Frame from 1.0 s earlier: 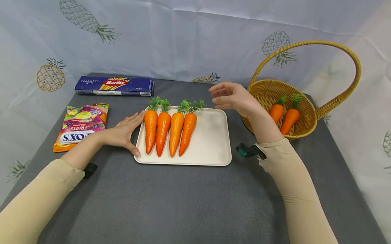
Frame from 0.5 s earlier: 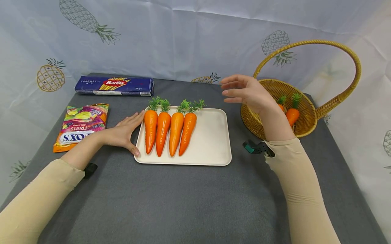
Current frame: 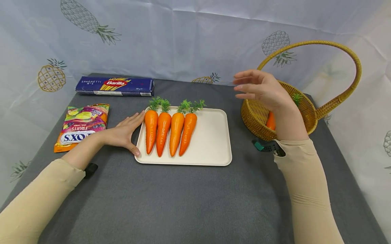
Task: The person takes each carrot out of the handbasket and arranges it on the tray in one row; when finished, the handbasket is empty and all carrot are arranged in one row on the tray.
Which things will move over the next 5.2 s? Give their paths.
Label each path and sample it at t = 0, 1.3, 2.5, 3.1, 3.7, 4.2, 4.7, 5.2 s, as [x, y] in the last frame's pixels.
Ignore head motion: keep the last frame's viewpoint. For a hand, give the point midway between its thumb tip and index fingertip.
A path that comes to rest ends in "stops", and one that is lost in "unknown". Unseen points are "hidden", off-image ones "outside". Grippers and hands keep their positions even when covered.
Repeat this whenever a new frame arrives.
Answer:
right hand: [238, 81] [285, 80] [289, 91] [281, 96] [277, 103] [274, 105] stops

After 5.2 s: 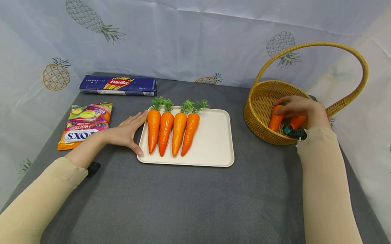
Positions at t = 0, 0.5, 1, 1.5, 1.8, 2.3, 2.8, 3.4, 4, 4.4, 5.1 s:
orange toy carrot with green top: [277, 118] [277, 118] [278, 114] [279, 109] [280, 101] [270, 102] [257, 112] [247, 117] [235, 122] [230, 123] [219, 128]
right hand: [276, 108] [275, 108] [278, 104] [282, 96] [288, 87] [280, 87] [263, 94] [251, 99] [238, 105] [232, 107] [220, 112]

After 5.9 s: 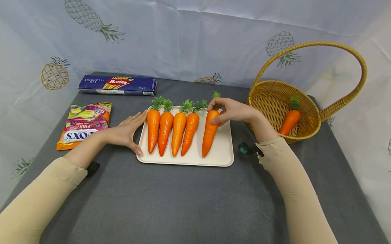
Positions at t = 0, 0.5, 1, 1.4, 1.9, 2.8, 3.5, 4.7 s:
right hand: [210, 116] [205, 119] [204, 118] [203, 118] [203, 119] [208, 112] [222, 99] [270, 87]

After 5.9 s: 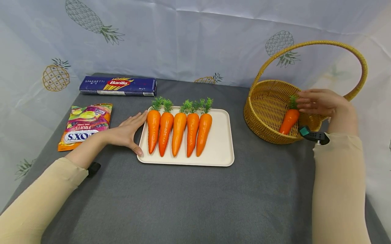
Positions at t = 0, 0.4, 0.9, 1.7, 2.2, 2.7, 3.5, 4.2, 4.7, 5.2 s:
orange toy carrot with green top: [290, 121] [290, 121] [290, 121] [286, 120] [285, 120] [284, 120] [284, 116] [279, 100] [266, 101] [254, 109]
right hand: [299, 92] [298, 96] [293, 101] [287, 108] [286, 110] [286, 111] [287, 105] [288, 84] [275, 84] [260, 90]

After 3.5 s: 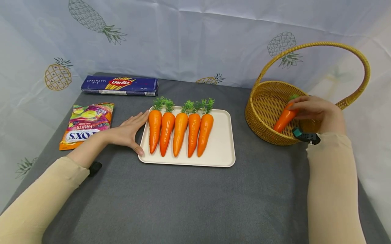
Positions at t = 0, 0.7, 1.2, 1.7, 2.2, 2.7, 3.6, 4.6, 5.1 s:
orange toy carrot with green top: [286, 117] [282, 101] [269, 102] [256, 110] [244, 119] [232, 128] [222, 136] stops
right hand: [289, 106] [290, 86] [277, 85] [262, 91] [247, 99] [232, 111] [220, 120] stops

